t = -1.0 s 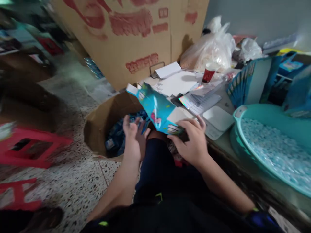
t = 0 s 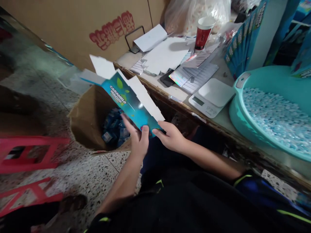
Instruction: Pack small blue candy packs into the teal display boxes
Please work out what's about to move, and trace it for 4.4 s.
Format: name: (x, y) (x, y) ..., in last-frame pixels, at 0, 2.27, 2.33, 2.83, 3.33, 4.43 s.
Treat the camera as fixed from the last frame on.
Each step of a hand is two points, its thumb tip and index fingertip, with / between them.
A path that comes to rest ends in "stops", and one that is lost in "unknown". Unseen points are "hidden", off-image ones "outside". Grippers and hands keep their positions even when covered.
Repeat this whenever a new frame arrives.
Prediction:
teal display box: (127, 100) (161, 132) (161, 133) (160, 137) (157, 110) (169, 123)
right hand: (152, 132)/(153, 136) (169, 135)/(168, 137) (166, 137)/(163, 137) (162, 145)/(164, 145) (163, 123)/(164, 113) (170, 120)/(169, 111)

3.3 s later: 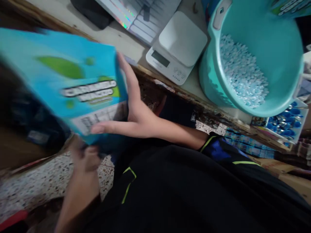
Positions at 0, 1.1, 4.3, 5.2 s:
teal display box: (83, 91) (120, 109) (127, 120) (36, 114)
left hand: (102, 140)/(104, 118) (115, 115)/(81, 90) (99, 118)/(98, 104) outside/(44, 105)
right hand: (102, 116)/(101, 94) (121, 104)/(116, 87) (121, 126)/(109, 108) (76, 153)/(60, 140)

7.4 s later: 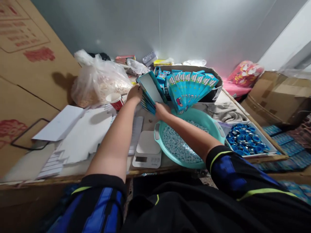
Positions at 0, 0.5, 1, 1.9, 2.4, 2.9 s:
fanned stack of nested teal display boxes: (190, 89) (190, 89) (190, 89) (166, 39) (190, 88) (191, 94)
left hand: (142, 88)/(144, 88) (140, 70)/(142, 73) (137, 71)/(133, 65) (174, 91)/(150, 76) (178, 104)/(180, 100) (125, 131)/(111, 125)
right hand: (155, 110)/(154, 108) (148, 112)/(153, 111) unknown

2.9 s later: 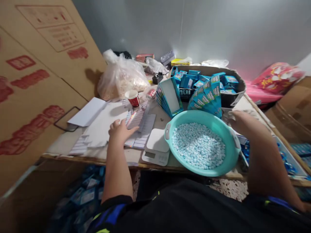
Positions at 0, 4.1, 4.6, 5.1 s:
stack of flat white-backed box blanks: (104, 124) hidden (76, 216) outside
right hand: (225, 118)/(223, 119) (161, 177)/(162, 142) (137, 198)/(135, 174) outside/(106, 226)

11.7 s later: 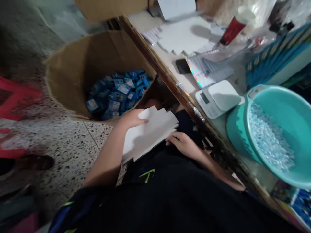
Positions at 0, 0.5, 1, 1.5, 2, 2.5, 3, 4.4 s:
stack of flat white-backed box blanks: (148, 133) (148, 131) (143, 132) (147, 131) (144, 128) (145, 124) (141, 121) (130, 112)
left hand: (147, 122)/(146, 115) (146, 121)/(143, 116) (131, 122)/(131, 113) (136, 124)/(138, 112) (134, 116)/(137, 111) (146, 131)/(143, 123) (145, 144)/(148, 136) (95, 132)/(90, 125)
right hand: (165, 136)/(165, 143) (139, 139)/(148, 136) (138, 122)/(138, 120) (135, 121)/(136, 111) (140, 111)/(145, 105) (148, 128)/(149, 125) (144, 122)/(149, 125) (153, 120)/(157, 121)

